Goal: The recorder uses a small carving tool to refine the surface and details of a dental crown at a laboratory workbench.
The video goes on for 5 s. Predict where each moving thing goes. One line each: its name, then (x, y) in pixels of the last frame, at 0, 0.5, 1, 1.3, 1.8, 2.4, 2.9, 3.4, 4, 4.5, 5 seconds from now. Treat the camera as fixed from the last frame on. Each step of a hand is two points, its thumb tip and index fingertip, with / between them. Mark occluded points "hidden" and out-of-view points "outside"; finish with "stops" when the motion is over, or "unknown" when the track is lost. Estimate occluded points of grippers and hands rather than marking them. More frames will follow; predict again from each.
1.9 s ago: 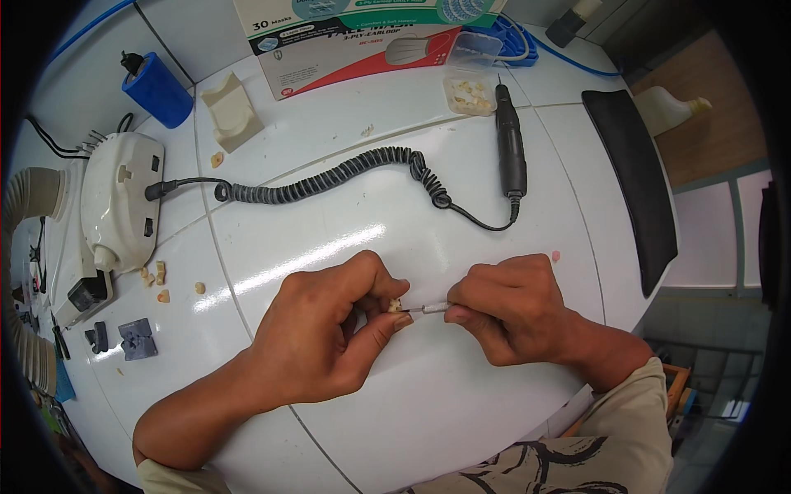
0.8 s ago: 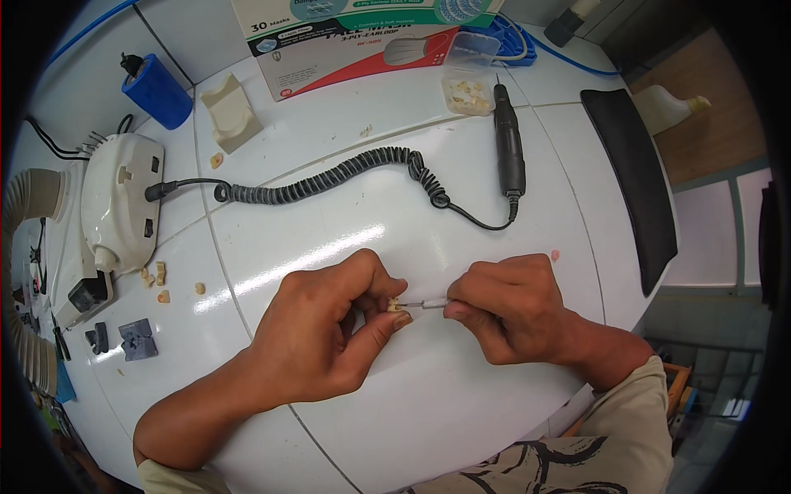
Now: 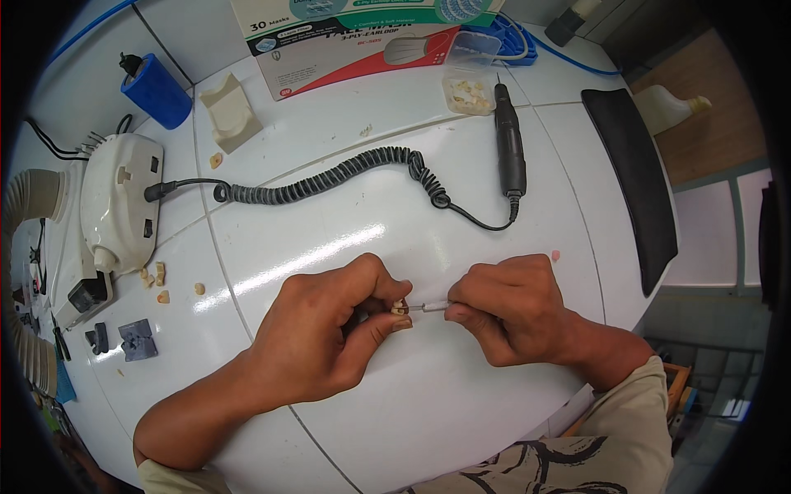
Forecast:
small ivory dental crown: (399, 308) (396, 307) (395, 309) (395, 309) (393, 308) (392, 308) (399, 302) (398, 295) (384, 287) (381, 283) (397, 305)
metal carving knife: (445, 305) (445, 307) (445, 304) (444, 304) (445, 306) (450, 301) (454, 296) (459, 289) (452, 288) (448, 288) (446, 300)
left hand: (393, 315)/(394, 296) (394, 318)/(389, 299) (398, 323)/(388, 304) (400, 324)/(386, 304) (399, 325)/(386, 305) (398, 322)/(386, 304) (396, 315)/(394, 291) (393, 309)/(392, 289) (383, 304)/(379, 277) (378, 299)/(375, 272) (392, 318)/(389, 291)

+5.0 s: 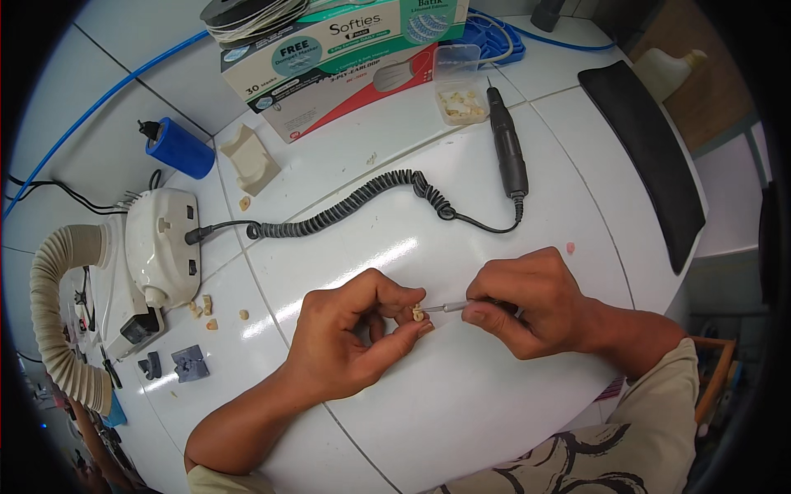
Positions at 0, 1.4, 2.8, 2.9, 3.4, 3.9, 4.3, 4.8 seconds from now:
small ivory dental crown: (419, 314) (419, 319) (427, 288) (429, 283) (428, 284) (415, 258) (408, 238) (416, 251)
metal carving knife: (463, 305) (460, 316) (469, 271) (468, 254) (514, 265) (577, 357) (569, 369) (585, 343)
left hand: (415, 326)/(410, 301) (418, 333)/(418, 311) (427, 304)/(426, 282) (427, 298)/(426, 276) (424, 292)/(431, 269) (419, 273)/(419, 247) (415, 249)/(410, 224) (418, 260)/(415, 242)
right hand: (462, 314)/(482, 311) (457, 324)/(487, 315) (467, 276)/(487, 284) (467, 260)/(487, 272) (526, 264)/(507, 295) (570, 365)/(569, 365) (571, 377)/(567, 373) (583, 355)/(576, 358)

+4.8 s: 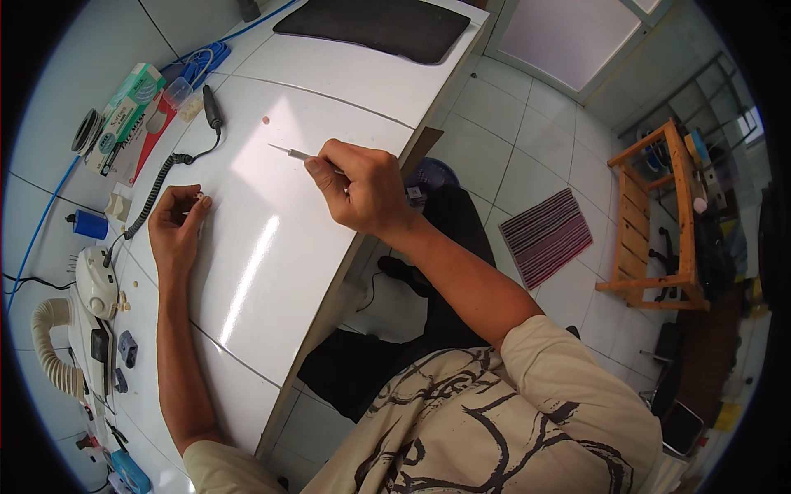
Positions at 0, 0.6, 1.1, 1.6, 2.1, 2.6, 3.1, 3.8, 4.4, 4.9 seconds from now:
small ivory dental crown: (200, 195) (238, 203) (242, 210) (254, 230) (258, 255) (255, 254) (258, 259) stops
metal carving knife: (305, 157) (315, 155) (322, 154) (313, 178) (292, 251) (300, 239) (286, 241) (280, 243) stops
left hand: (203, 199)/(198, 191) (243, 211)/(235, 203) (244, 215)/(238, 210) (250, 234)/(247, 230) (253, 265)/(252, 253) (251, 266)/(245, 255) (251, 271)/(248, 257) stops
right hand: (305, 164)/(330, 177) (316, 158)/(338, 175) (322, 156)/(342, 175) (321, 184)/(325, 180) (301, 257)/(288, 238) (320, 236)/(300, 229) (296, 242)/(282, 231) (298, 245)/(275, 236) stops

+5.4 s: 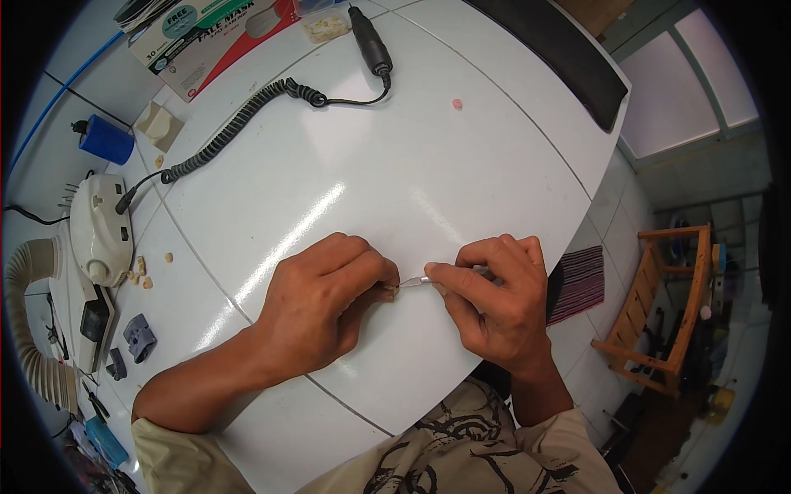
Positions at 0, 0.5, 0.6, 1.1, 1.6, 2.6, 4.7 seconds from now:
small ivory dental crown: (394, 290) (394, 284) (395, 284) (396, 271) (390, 255) (383, 258) (383, 273)
metal carving knife: (429, 279) (436, 273) (435, 276) (479, 258) (437, 257) (438, 266) (423, 274)
left hand: (373, 293)/(386, 283) (378, 289)/(381, 278) (379, 288)/(382, 279) (381, 278)/(384, 267) (380, 262)/(391, 242) (373, 272)/(388, 247) (378, 286)/(386, 265)
right hand: (447, 284)/(432, 270) (452, 284)/(441, 265) (452, 285)/(441, 266) (472, 262)/(471, 245) (445, 268)/(424, 246) (446, 274)/(447, 256) (436, 284)/(433, 266)

